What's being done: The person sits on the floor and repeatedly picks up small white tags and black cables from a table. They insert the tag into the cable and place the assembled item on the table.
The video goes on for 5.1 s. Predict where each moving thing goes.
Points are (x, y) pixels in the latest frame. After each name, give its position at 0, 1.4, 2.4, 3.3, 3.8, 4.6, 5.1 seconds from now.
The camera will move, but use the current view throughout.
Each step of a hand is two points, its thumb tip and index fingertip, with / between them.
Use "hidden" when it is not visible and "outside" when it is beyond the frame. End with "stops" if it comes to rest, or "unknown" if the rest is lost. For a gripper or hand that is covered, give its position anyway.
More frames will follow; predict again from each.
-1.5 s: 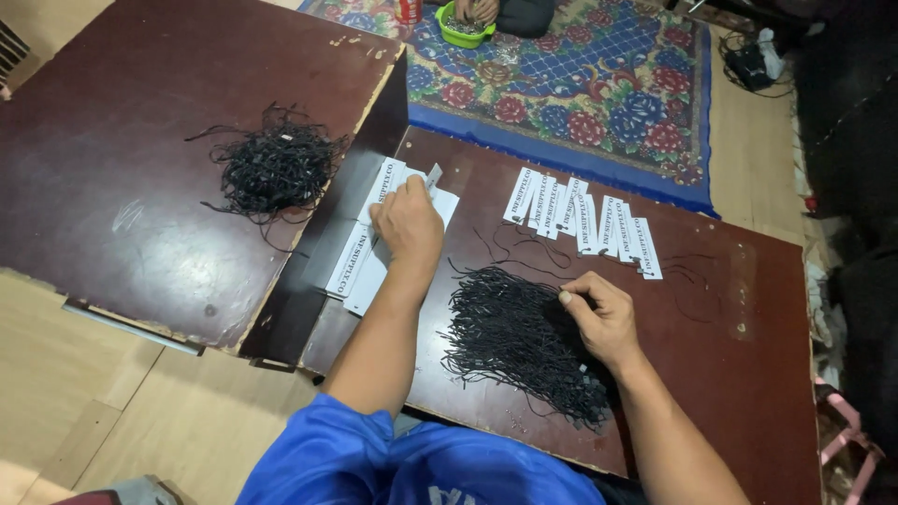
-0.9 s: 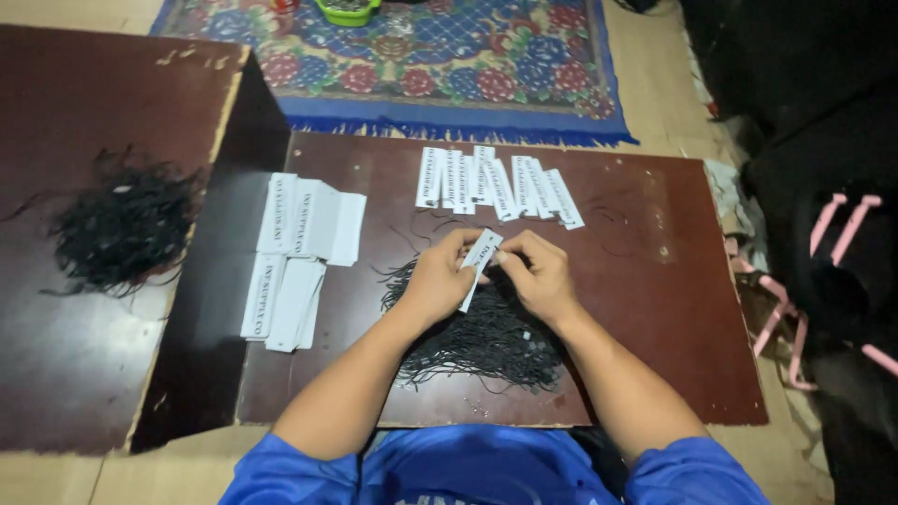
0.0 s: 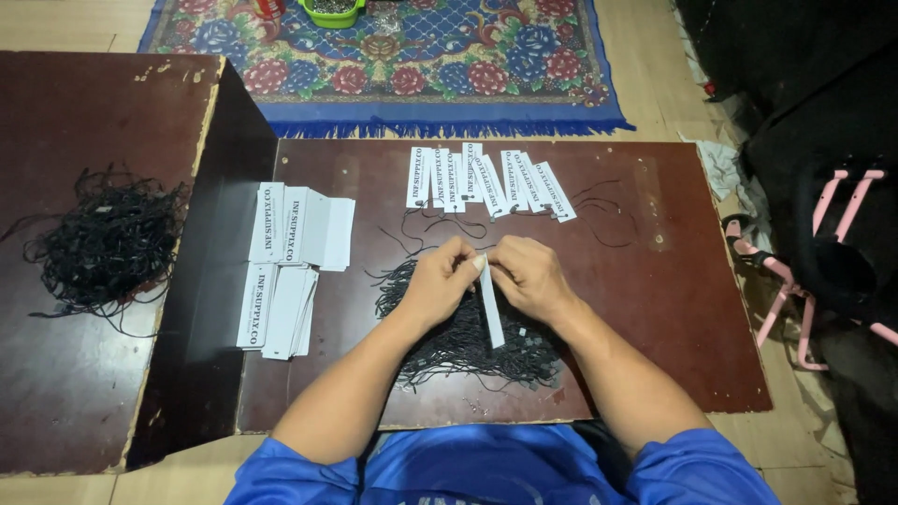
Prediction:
white printed hang tag: (490, 302) (539, 174) (587, 183) stops
thin black cord: (484, 257) (482, 242) (598, 217) (605, 234) stops
thin black cord: hidden hidden (467, 248) (484, 246) (483, 242) (495, 258) (465, 244)
left hand: (480, 260)/(476, 267) (408, 216)/(406, 222) (416, 218)/(419, 213) (454, 258)/(461, 244) (456, 262)/(458, 249) (484, 277)/(486, 270) (430, 233)/(430, 235)
right hand: (487, 263)/(485, 268) (547, 209)/(548, 212) (607, 201)/(617, 196) (516, 256)/(518, 252) (514, 251)/(516, 245) (511, 246)/(507, 243) (518, 247)/(503, 245)

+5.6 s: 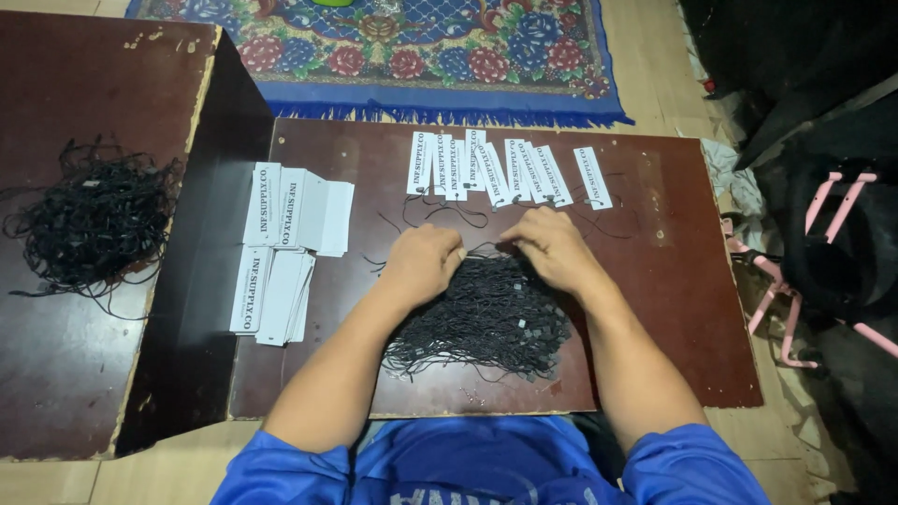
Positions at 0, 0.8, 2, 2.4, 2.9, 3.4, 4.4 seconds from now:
thin black cord: (484, 245) (493, 242) (453, 244) (450, 246) stops
left hand: (461, 252)/(454, 258) (445, 228)/(437, 238) (325, 196)/(297, 186) (323, 202)/(302, 197) (303, 206)/(282, 205) (310, 212)/(285, 205) (289, 197)/(286, 189)
right hand: (520, 242)/(507, 246) (544, 235)/(535, 227) (500, 239)/(498, 240) (495, 243)/(492, 244) (497, 241)/(494, 243) (492, 248)/(490, 251) (487, 250)/(487, 254)

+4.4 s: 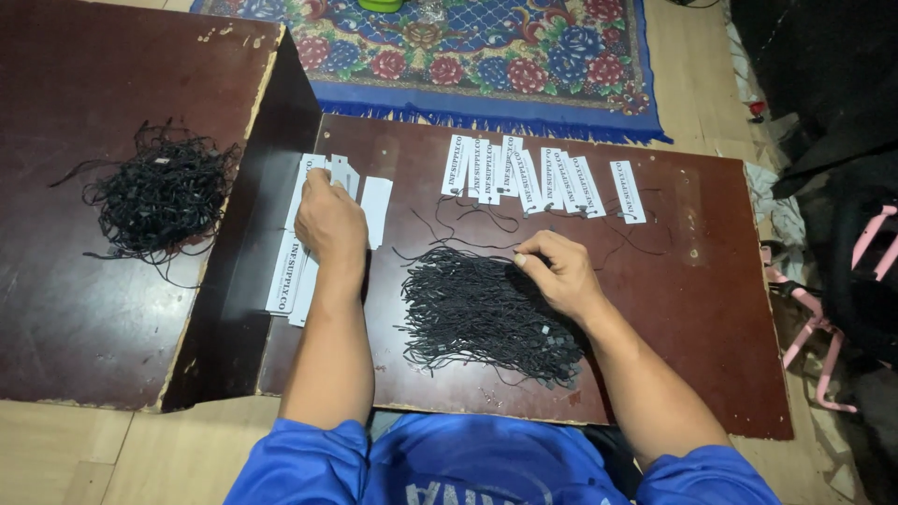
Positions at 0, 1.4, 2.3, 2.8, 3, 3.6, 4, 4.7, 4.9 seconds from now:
white printed hang tag: (334, 180) (391, 233) (500, 281) (494, 289) (494, 290) (508, 219) (544, 191) (538, 221) (520, 230)
thin black cord: (474, 245) (508, 245) (528, 250) (517, 247) (515, 251) (458, 201) (484, 239) (516, 251) (521, 258)
left hand: (330, 188)/(328, 181) (399, 182)/(404, 190) (523, 265)/(521, 243) (506, 250)/(507, 260) (505, 249)/(510, 257) (409, 186)/(411, 193) (402, 183)/(402, 194) (503, 253)/(509, 227) (515, 261)/(513, 246)
right hand: (517, 253)/(517, 257) (554, 230)/(552, 228) (526, 249)/(524, 257) (520, 256)/(519, 241) (521, 257)/(512, 253) (547, 235)/(544, 231) (554, 229)/(555, 226) (534, 254)/(541, 247) (525, 260)/(531, 253)

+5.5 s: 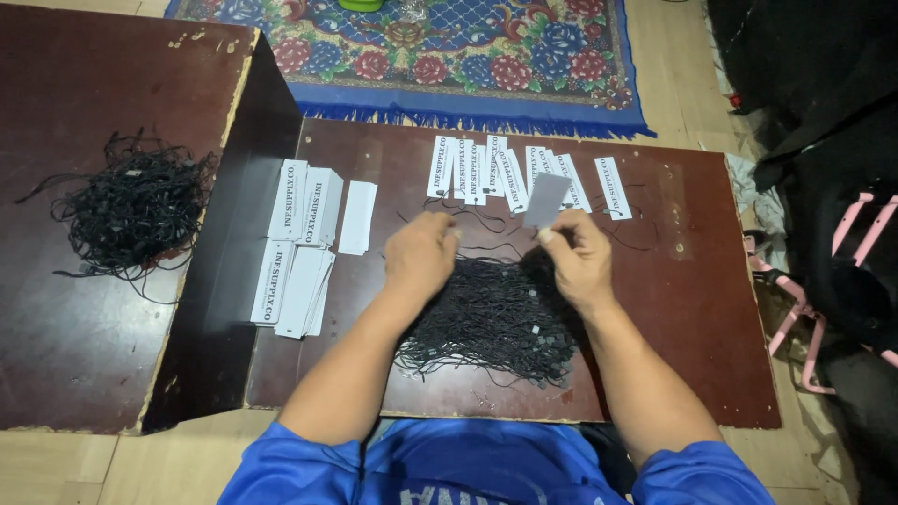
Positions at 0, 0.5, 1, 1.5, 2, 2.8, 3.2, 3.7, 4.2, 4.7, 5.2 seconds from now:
white printed hang tag: (546, 202) (525, 208) (542, 183) (699, 149) (606, 179) (596, 183) stops
thin black cord: (497, 243) (505, 250) (520, 239) (646, 208) (614, 213) (611, 191) stops
left hand: (451, 236)/(454, 226) (496, 249)/(491, 205) (495, 257)/(491, 260) (474, 234)/(477, 234) (458, 225)/(460, 223) (453, 228)/(454, 225) (456, 234)/(460, 225) (462, 243)/(465, 230) (472, 251)/(472, 244) (472, 249)/(476, 239) (460, 232)/(461, 215)
right hand: (543, 231)/(545, 231) (529, 247)/(535, 245) (544, 226)/(549, 225) (664, 193)/(678, 195) (626, 203)/(623, 193) (618, 211)/(612, 197) (537, 245)/(535, 238) (545, 258)/(549, 251) (543, 258)/(553, 252) (536, 261)/(548, 256) (538, 252)/(542, 243)

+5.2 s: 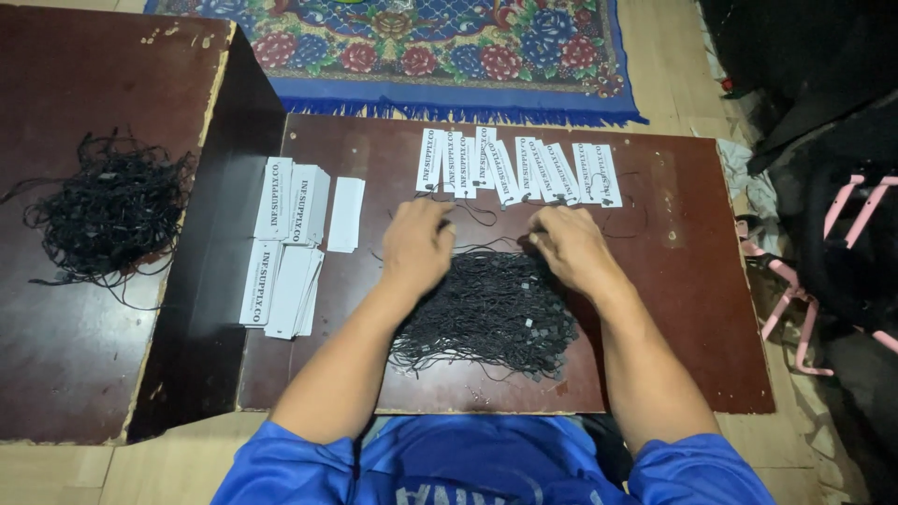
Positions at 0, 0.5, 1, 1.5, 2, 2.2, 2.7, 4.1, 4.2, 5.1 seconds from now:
thin black cord: (491, 241) (509, 236) (491, 218) (491, 256) (487, 249) (462, 251) (463, 251) stops
left hand: (450, 227)/(451, 209) (470, 239)/(468, 240) (423, 201)/(424, 209) (494, 249)/(473, 267) (480, 233)/(468, 244) (398, 209)/(380, 204) (351, 223)/(340, 213) (339, 212)/(318, 199) (334, 214)/(318, 199) (321, 203)/(323, 205)
right hand: (531, 244)/(534, 234) (547, 222)/(542, 214) (565, 225)/(558, 218) (490, 269)/(492, 253) (497, 251)/(500, 257) (500, 244)/(503, 250) (501, 244)/(503, 250) (507, 241)/(509, 246) stops

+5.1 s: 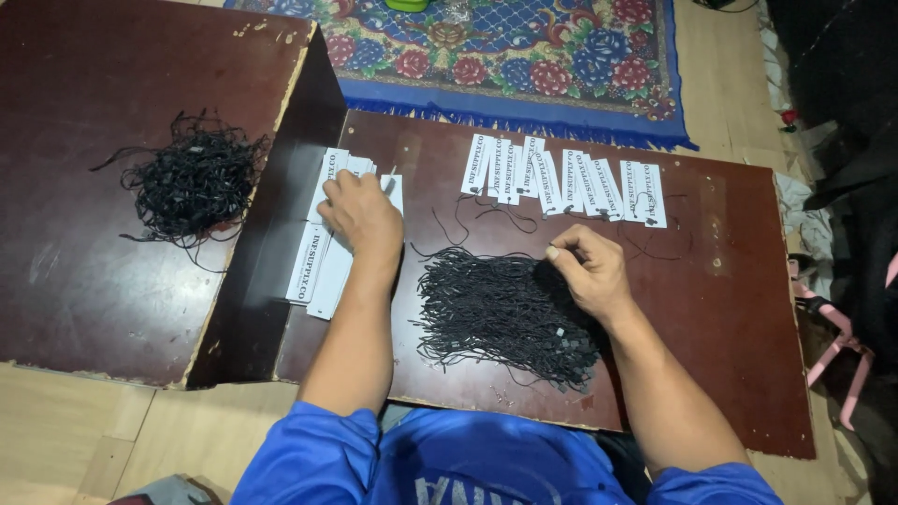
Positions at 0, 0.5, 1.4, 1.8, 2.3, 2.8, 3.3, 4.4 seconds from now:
white printed hang tag: (389, 188) (398, 185) (425, 196) (396, 184) (463, 221) (488, 236) (503, 228) (530, 246)
thin black cord: (511, 254) (512, 253) (520, 253) (523, 254) (519, 253) (518, 255) (542, 250) (541, 255)
left hand: (372, 196)/(373, 197) (380, 199)/(386, 204) (420, 207)/(420, 213) (398, 202)/(398, 203) (457, 190)/(485, 202) (498, 218)/(499, 209) (500, 239)/(495, 225) (530, 258)/(539, 257)
right hand: (550, 248)/(552, 254) (551, 247)/(554, 253) (554, 244)/(555, 249) (555, 244)/(557, 248) (547, 249)/(548, 253) (530, 261)/(533, 267) (546, 246)/(546, 251) (543, 250)/(545, 243)

